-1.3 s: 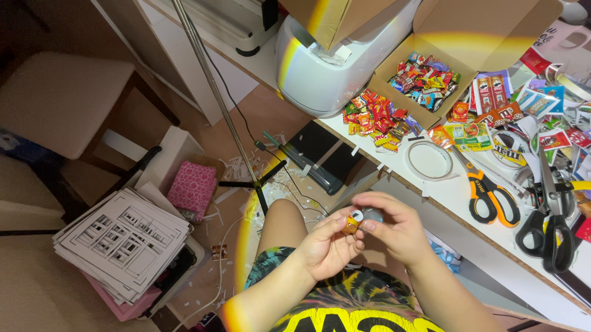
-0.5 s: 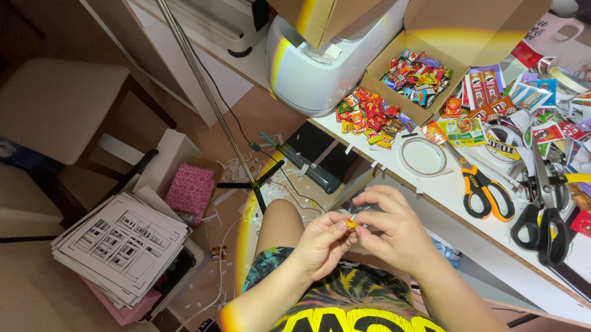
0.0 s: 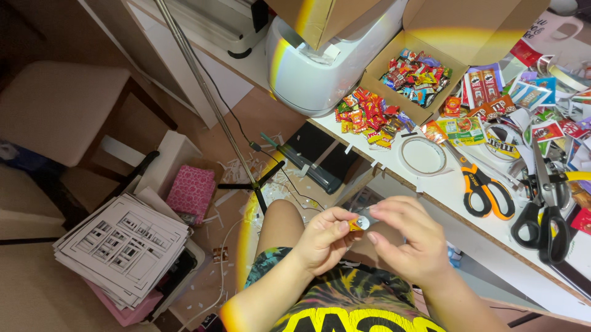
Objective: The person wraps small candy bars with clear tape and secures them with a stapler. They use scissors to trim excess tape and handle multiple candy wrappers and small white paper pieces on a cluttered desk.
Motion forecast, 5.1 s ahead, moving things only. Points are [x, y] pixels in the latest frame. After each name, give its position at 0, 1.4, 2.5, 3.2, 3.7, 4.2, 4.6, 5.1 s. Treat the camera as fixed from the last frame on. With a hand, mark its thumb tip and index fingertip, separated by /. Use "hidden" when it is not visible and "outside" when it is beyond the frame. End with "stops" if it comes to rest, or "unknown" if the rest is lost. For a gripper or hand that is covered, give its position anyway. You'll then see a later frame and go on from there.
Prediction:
miniature yellow Lay's packet: [357, 223] [359, 230] [356, 231] [358, 222] [364, 221] [355, 218] [356, 215] [352, 237]
left hand: [348, 226]/[352, 218] [356, 226]/[364, 219] [354, 221]/[352, 226] [350, 225]/[350, 223] [347, 218]/[351, 222] [344, 209]/[340, 214] [349, 216]/[351, 214] [351, 219]/[349, 225]
right hand: [370, 231]/[371, 215] [368, 224]/[364, 222] [363, 220]/[360, 224] [356, 229]/[352, 224] [363, 222]/[363, 210] [352, 232]/[355, 213] [359, 219]/[360, 205] [361, 225]/[357, 230]

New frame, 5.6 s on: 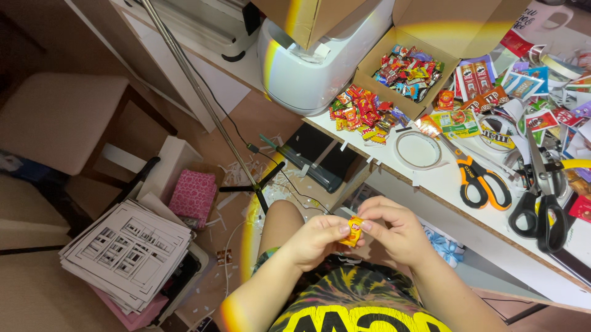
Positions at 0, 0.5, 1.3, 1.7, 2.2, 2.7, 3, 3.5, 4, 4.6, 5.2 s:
miniature yellow Lay's packet: [352, 231] [354, 244] [350, 242] [353, 239] [365, 218] [380, 219] [398, 224] [426, 230] [433, 222] [423, 212] [397, 187]
large black pinking shears: [542, 193] [542, 193] [542, 193] [542, 193] [542, 193] [542, 193] [542, 193] [542, 193] [537, 188] [557, 199] [437, 232]
left hand: [350, 226]/[360, 231] [355, 239]/[360, 243] [353, 230]/[360, 241] [354, 228]/[360, 242] [357, 223]/[357, 228] [379, 234]/[372, 204] [395, 230]/[397, 216] [426, 237]/[430, 222] [430, 229]/[434, 215] [421, 217]/[421, 203] [396, 193]/[394, 180]
right hand: [362, 222]/[358, 224] [362, 225]/[362, 232] [357, 222]/[358, 231] [363, 224]/[369, 229] [380, 205]/[382, 219] [399, 208]/[401, 224] [415, 212]/[414, 229] [449, 218]/[435, 235] [516, 219]/[535, 203] [529, 219]/[571, 199] [436, 279]/[421, 211]

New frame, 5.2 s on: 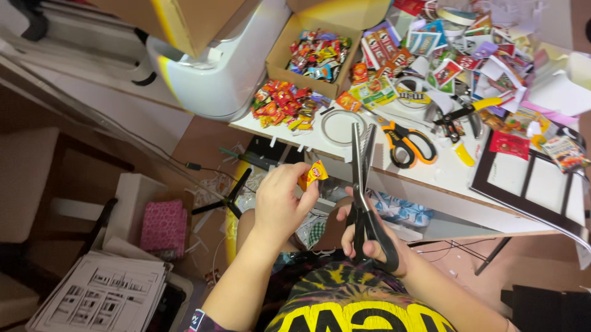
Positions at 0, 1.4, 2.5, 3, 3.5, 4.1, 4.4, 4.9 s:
miniature yellow Lay's packet: [315, 173] [303, 176] [328, 201] [325, 207] [330, 228] [283, 180] [282, 185] [285, 185]
large black pinking shears: [362, 207] [339, 229] [371, 171] [363, 176] [338, 180] [314, 232] stops
left hand: [316, 179]/[310, 168] [300, 185]/[294, 174] [326, 208]/[322, 196] [330, 215]/[320, 203] [331, 237]/[330, 205] [289, 190]/[269, 177] [290, 192]/[269, 182] [291, 194]/[272, 181]
right hand: [366, 251]/[350, 189] [327, 257]/[321, 217] [341, 203]/[363, 161] [337, 203]/[358, 159] [332, 217]/[331, 166] [334, 287]/[303, 214] [328, 283]/[300, 219] [317, 277]/[300, 218]

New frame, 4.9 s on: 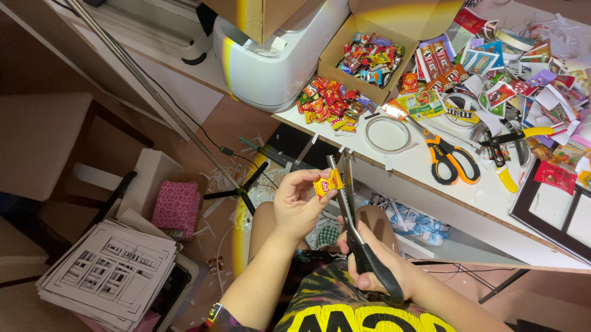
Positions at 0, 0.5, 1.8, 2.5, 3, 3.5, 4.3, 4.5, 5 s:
miniature yellow Lay's packet: [328, 184] [326, 185] [344, 204] [360, 223] [365, 211] [365, 212] [323, 116] [323, 98] hidden
large black pinking shears: [355, 235] [355, 237] [396, 199] [410, 194] [417, 194] [414, 189] [533, 177] [522, 176] [514, 165]
left hand: [332, 193]/[316, 178] [331, 195]/[315, 179] [347, 217]/[335, 191] [360, 232]/[356, 199] [358, 205]/[356, 208] [362, 221]/[365, 203] [324, 121]/[313, 110] [326, 101]/[324, 96] [318, 91]/[307, 78]
right hand: [358, 280]/[337, 219] [346, 273]/[339, 219] [372, 233]/[385, 183] [377, 218]/[407, 174] [380, 211]/[417, 176] [381, 209]/[412, 170] [519, 216]/[528, 180] [520, 214]/[520, 181] [520, 196]/[511, 168]

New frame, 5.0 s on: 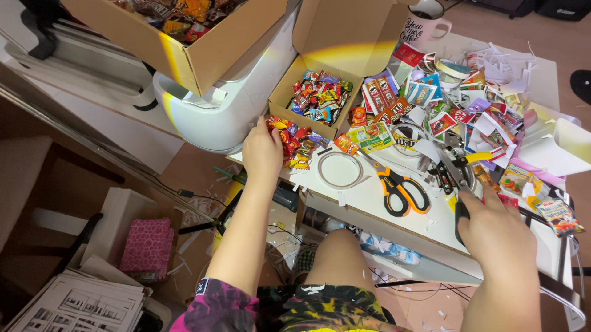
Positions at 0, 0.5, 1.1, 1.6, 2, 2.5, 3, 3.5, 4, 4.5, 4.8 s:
large black pinking shears: [464, 191] [472, 203] stops
thin white tape roll: [340, 170] [342, 169] [396, 189] [398, 202] [404, 204] [429, 181] [431, 185] [443, 192] [417, 198] [392, 209] [405, 205]
orange paper wrapper with white back: [346, 145] [346, 145] [346, 145] [346, 145] [346, 145] [346, 145] [344, 146] [353, 164] [347, 210] [326, 222] [327, 230]
left hand: [273, 130]/[262, 117] [302, 172]/[303, 162] [351, 208]/[351, 198] [363, 224]/[360, 206] [357, 226]/[357, 225] [363, 214]/[362, 203] [353, 166]/[350, 149] [339, 168]/[346, 161] [343, 218]/[336, 216] [316, 206]/[321, 205] [331, 225]/[322, 203]
right hand: [471, 223]/[462, 195] [351, 190]/[348, 187] [395, 197]/[388, 192] [378, 223]/[386, 214] [380, 215]/[383, 200] [395, 194]/[402, 184] [395, 193]/[404, 185] [400, 196]/[410, 188] [358, 214]/[392, 185] [335, 232]/[366, 197] [346, 225]/[376, 197]

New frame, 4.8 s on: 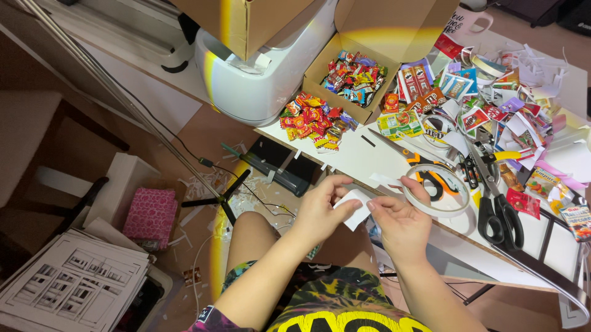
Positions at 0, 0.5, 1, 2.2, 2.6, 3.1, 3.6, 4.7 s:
large black pinking shears: [492, 196] [492, 196] [492, 196] [492, 196] [494, 195] [491, 197] [467, 193] [484, 194]
thin white tape roll: [437, 190] [441, 196] [415, 204] [455, 210] [560, 227] [545, 221] [521, 213] [525, 188]
orange paper wrapper with white back: [355, 208] [339, 197] [345, 202] [348, 202] [370, 210] [390, 214] [386, 214] [443, 264]
left hand: [358, 204]/[350, 182] [341, 202]/[338, 197] [346, 208]/[342, 202] [354, 213]/[347, 201] [371, 217]/[368, 213] [387, 219]/[387, 213] [384, 218]/[381, 212] [437, 260]/[433, 252]
right hand: [369, 207]/[403, 181] [386, 202]/[415, 186] [362, 222]/[381, 203] [397, 215]/[413, 207] [507, 213]/[536, 196] [499, 214]/[522, 192] [477, 209]/[497, 187] [481, 197]/[518, 166]

